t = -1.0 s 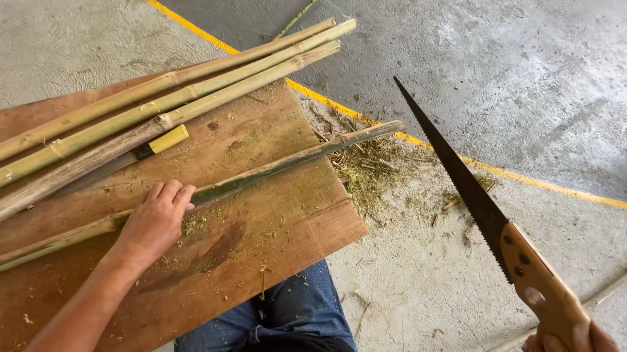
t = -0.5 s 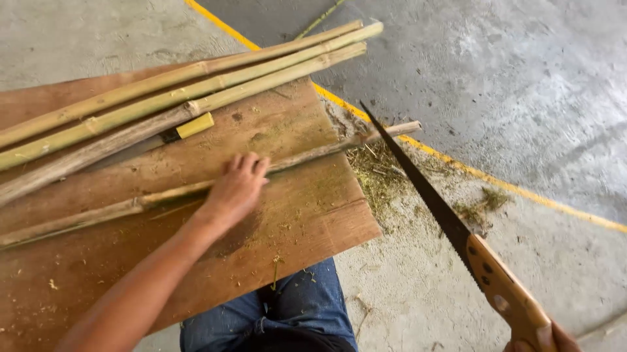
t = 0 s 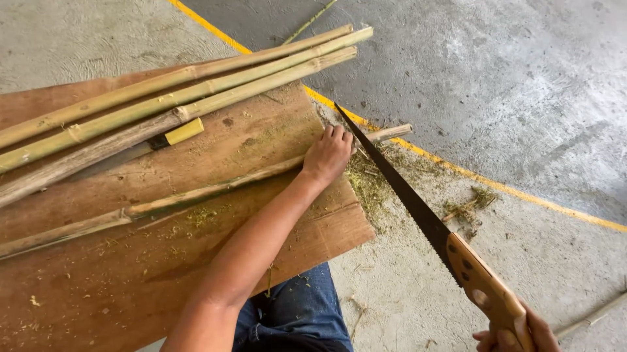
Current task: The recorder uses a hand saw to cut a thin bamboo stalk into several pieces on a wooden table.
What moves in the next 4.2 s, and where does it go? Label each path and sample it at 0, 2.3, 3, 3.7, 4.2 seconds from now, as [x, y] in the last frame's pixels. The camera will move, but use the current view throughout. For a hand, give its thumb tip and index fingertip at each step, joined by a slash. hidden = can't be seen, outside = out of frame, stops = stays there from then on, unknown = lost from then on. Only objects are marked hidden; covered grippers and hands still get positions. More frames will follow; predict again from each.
hand saw with wooden handle: [439, 233] [428, 239] [425, 234] [401, 189] [397, 188]
thin bamboo stalk with dark green side: [208, 192] [216, 178] stops
right hand: [508, 321]/[516, 295] [469, 341]/[473, 342] [470, 330]/[479, 321] [447, 269]/[434, 276] [437, 273]/[430, 278]

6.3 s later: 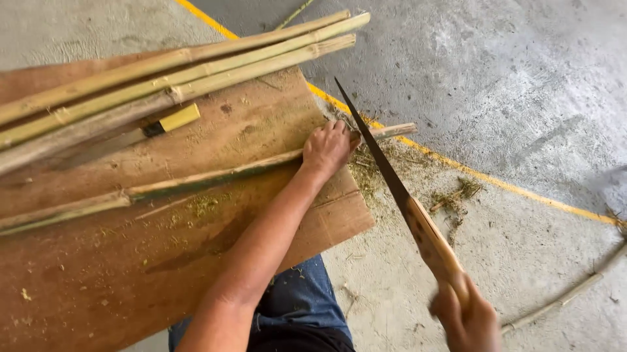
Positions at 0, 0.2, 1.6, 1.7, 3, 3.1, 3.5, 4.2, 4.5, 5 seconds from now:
hand saw with wooden handle: [402, 198] [406, 206] [391, 176] [390, 175] [387, 177] [403, 201] [381, 161] [402, 203] [380, 158] [379, 164]
thin bamboo stalk with dark green side: [210, 178] [213, 180] [210, 182] [211, 182] [210, 184] [213, 180] [210, 184] [214, 184] [215, 179] [212, 190]
left hand: [355, 146]/[342, 140] [354, 143]/[340, 139] [354, 146]/[349, 145] [352, 144]/[346, 144] [362, 149]/[355, 147] [354, 148]/[347, 147] [358, 149]/[358, 142] [353, 151]/[346, 148] [360, 149]/[359, 143] [360, 150]/[352, 145]
right hand: [444, 281]/[438, 274] [445, 285]/[440, 277] [441, 251]/[424, 244] [437, 249]/[422, 243] [424, 248]/[410, 249] [449, 280]/[433, 277] [417, 229]/[402, 234] [445, 280]/[431, 275] [415, 225]/[403, 237] [415, 233]/[406, 232]

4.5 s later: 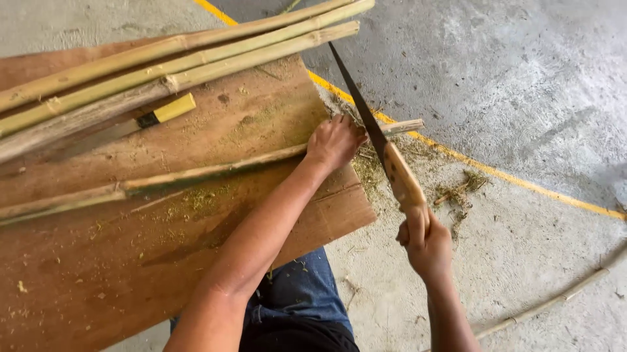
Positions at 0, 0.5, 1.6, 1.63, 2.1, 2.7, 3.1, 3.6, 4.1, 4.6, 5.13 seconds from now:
hand saw with wooden handle: [382, 148] [381, 154] [383, 149] [384, 152] [382, 150] [388, 159] [381, 148] [385, 152] [388, 156] [395, 165] [400, 176]
thin bamboo stalk with dark green side: [212, 171] [210, 182] stops
right hand: [417, 216]/[405, 228] [418, 224]/[408, 223] [418, 218]/[406, 221] [419, 221]/[407, 224] [419, 219]/[407, 226] [429, 240]/[420, 241] [418, 219]/[408, 231] [426, 232]/[420, 235] [428, 227]/[419, 228] [438, 238]/[429, 245] [434, 258]/[439, 245]

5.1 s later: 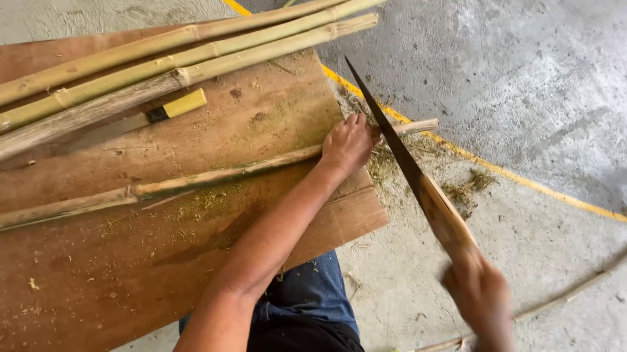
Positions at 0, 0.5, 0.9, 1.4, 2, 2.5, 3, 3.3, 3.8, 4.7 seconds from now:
hand saw with wooden handle: [413, 176] [430, 203] [418, 181] [396, 137] [441, 210] [450, 226] [416, 173] [433, 206] [426, 203] [400, 157]
left hand: [372, 139]/[364, 132] [365, 135]/[364, 127] [368, 136]/[372, 130] [368, 132]/[376, 132] [363, 129]/[364, 127] [368, 130]/[367, 124] [377, 139]/[378, 125] [375, 137]/[372, 131] stops
right hand: [445, 260]/[450, 247] [484, 280]/[471, 269] [463, 260]/[452, 259] [420, 204]/[423, 201] [491, 305]/[491, 287] [468, 287]/[468, 277] [457, 258]/[459, 244] [483, 305]/[482, 292] [463, 284]/[466, 268] [435, 238]/[436, 232]

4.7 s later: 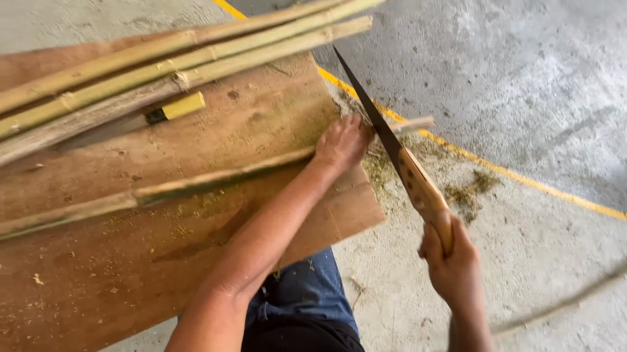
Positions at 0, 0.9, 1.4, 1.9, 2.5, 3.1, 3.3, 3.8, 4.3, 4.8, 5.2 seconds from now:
hand saw with wooden handle: [396, 153] [407, 161] [433, 161] [433, 184] [450, 183] [425, 185] [429, 201] [434, 225] [414, 185] [410, 174] [428, 213]
thin bamboo stalk with dark green side: [218, 178] [224, 184] [225, 180] [228, 184] [226, 177] [231, 155] [233, 155] [232, 161] [236, 162] [238, 162] [237, 167]
left hand: [367, 134]/[371, 131] [366, 153]/[354, 150] [355, 141]/[362, 126] [361, 143]/[356, 133] [351, 144]/[347, 136] [365, 136]/[351, 120] [365, 134]/[349, 123] [375, 133]/[358, 122] [377, 133]/[361, 125] stops
right hand: [431, 233]/[433, 227] [443, 235]/[446, 225] [473, 243]/[473, 234] [482, 268]/[484, 256] [493, 276]/[494, 264] [467, 276]/[471, 262] [473, 295]/[476, 280] [484, 322]/[488, 308] [448, 279]/[453, 273] [439, 256]/[443, 254] [456, 294]/[462, 289]

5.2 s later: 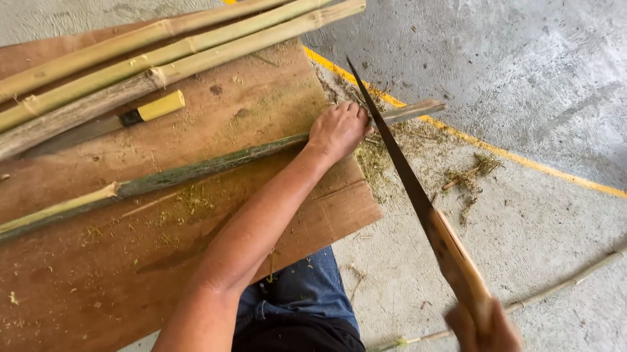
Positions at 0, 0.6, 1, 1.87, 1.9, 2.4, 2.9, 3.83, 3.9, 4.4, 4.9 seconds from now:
hand saw with wooden handle: [423, 206] [393, 153] [401, 157] [433, 213] [432, 216] [389, 137] [415, 181] [439, 219] [434, 211] [444, 217] [449, 217]
right hand: [452, 289]/[457, 283] [423, 243]/[429, 234] [433, 249]/[437, 244] [449, 272]/[452, 263] [449, 270]/[453, 260] [415, 214]/[420, 206] [446, 263]/[449, 254] [450, 282]/[452, 274] [450, 275]/[452, 266] [466, 290]/[474, 273] [472, 288]/[480, 271]

